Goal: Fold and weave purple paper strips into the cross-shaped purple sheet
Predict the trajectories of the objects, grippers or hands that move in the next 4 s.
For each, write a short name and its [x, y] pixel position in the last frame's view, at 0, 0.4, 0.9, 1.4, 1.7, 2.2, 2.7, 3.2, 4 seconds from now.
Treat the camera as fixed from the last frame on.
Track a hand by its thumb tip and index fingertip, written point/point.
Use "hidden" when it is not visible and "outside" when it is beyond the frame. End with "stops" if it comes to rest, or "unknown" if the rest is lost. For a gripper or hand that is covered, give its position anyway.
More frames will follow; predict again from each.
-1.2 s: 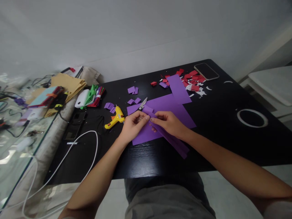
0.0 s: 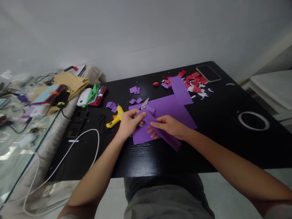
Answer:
long folded purple paper strip: [160, 128] [159, 128] [157, 127] [153, 122] stops
left hand: [148, 113]/[143, 119] [153, 118]/[148, 124] [149, 115]/[144, 123] [152, 116]/[147, 123] [152, 118]/[149, 126] stops

